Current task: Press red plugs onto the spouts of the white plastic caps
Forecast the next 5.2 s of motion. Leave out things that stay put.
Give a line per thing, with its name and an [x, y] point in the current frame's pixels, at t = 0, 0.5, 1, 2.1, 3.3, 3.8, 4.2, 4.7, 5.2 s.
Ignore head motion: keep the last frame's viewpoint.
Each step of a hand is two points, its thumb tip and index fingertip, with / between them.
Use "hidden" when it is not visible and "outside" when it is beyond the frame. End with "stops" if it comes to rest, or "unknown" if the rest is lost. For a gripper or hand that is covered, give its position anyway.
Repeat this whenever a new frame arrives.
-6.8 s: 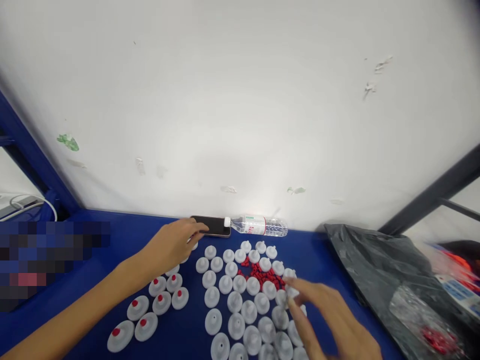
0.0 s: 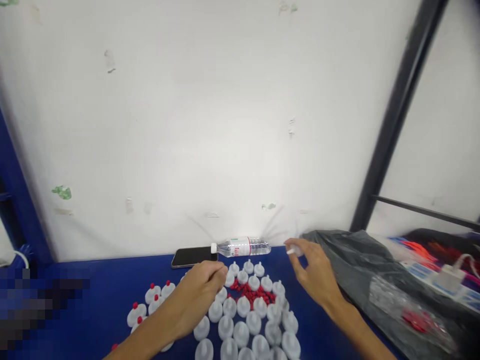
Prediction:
white plastic spout cap: [294, 250] [266, 274] [261, 284] [259, 276] hidden hidden hidden hidden hidden
left hand: [228, 269]/[224, 294] [243, 277]/[247, 277] [229, 279]/[231, 291] [186, 276]/[189, 277] unknown
right hand: [288, 252]/[282, 245] [265, 276]/[263, 270] [257, 286]/[256, 280] [262, 282]/[254, 265] [263, 286]/[249, 281] [262, 288]/[249, 285] [262, 288]/[248, 288] [262, 289]/[248, 287] [249, 313]/[239, 303]

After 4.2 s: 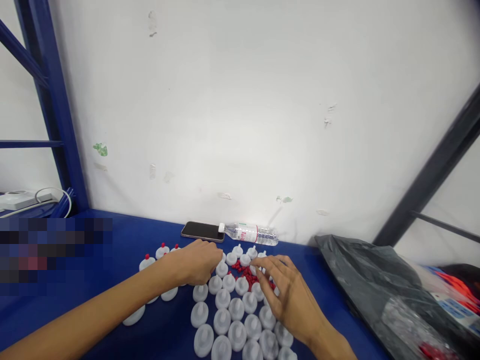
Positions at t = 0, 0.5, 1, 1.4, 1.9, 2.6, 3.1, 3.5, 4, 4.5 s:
white plastic spout cap: hidden hidden hidden hidden hidden [259, 269] [306, 239] [269, 257] [262, 257] [262, 258]
white cap with red plug: [169, 293] [169, 293] [169, 293] [167, 291] [197, 281] hidden hidden hidden hidden hidden
left hand: [213, 276]/[211, 269] [232, 252]/[229, 257] unknown
right hand: [264, 272]/[250, 267] [264, 272]/[250, 266] [248, 290]/[239, 279] [244, 298]/[235, 282] [244, 293]/[236, 270] [259, 273]/[258, 258] [301, 242]/[303, 234] [267, 262]/[266, 247] [264, 268]/[262, 247] [271, 267]/[261, 258]

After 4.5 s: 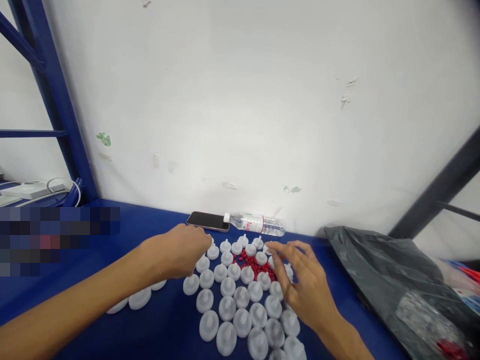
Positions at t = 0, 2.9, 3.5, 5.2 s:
white plastic spout cap: [268, 249] [266, 272] [275, 254] hidden
left hand: [188, 259]/[196, 261] [225, 264]/[199, 288] [253, 250]/[255, 248] [194, 222]/[189, 219]
right hand: [278, 258]/[267, 249] [270, 268]/[267, 256] [271, 259]/[272, 240] [278, 261]/[263, 250]

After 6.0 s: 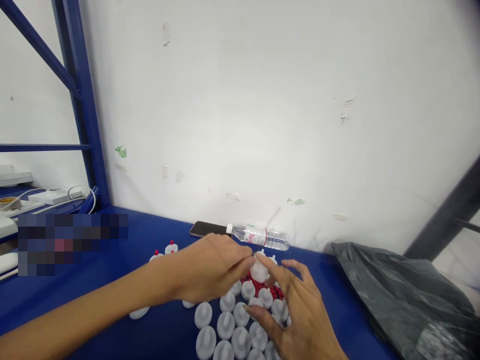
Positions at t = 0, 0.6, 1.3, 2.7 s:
white cap with red plug: [259, 270] [276, 273] [259, 270] [142, 304]
left hand: [250, 261]/[236, 275] [262, 273]/[269, 249] [267, 291]/[266, 276] [152, 288]/[156, 277]
right hand: [254, 298]/[261, 256] [273, 277]/[269, 266] [267, 276]/[266, 285] unknown

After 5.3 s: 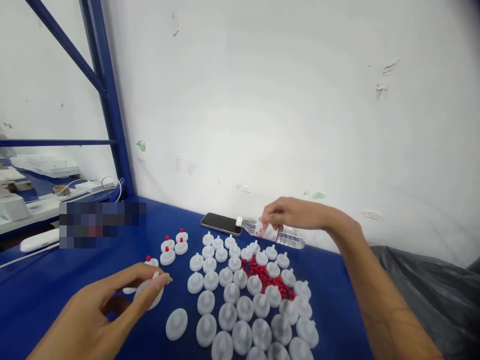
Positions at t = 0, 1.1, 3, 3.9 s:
white cap with red plug: [149, 292] [158, 284] [152, 304] [119, 278]
left hand: [162, 282]/[161, 280] [159, 282]/[157, 274] [161, 295]/[161, 293] [130, 281]/[126, 263]
right hand: [263, 222]/[267, 233] [254, 244]/[249, 250] [256, 273]/[260, 261] [191, 253]/[222, 263]

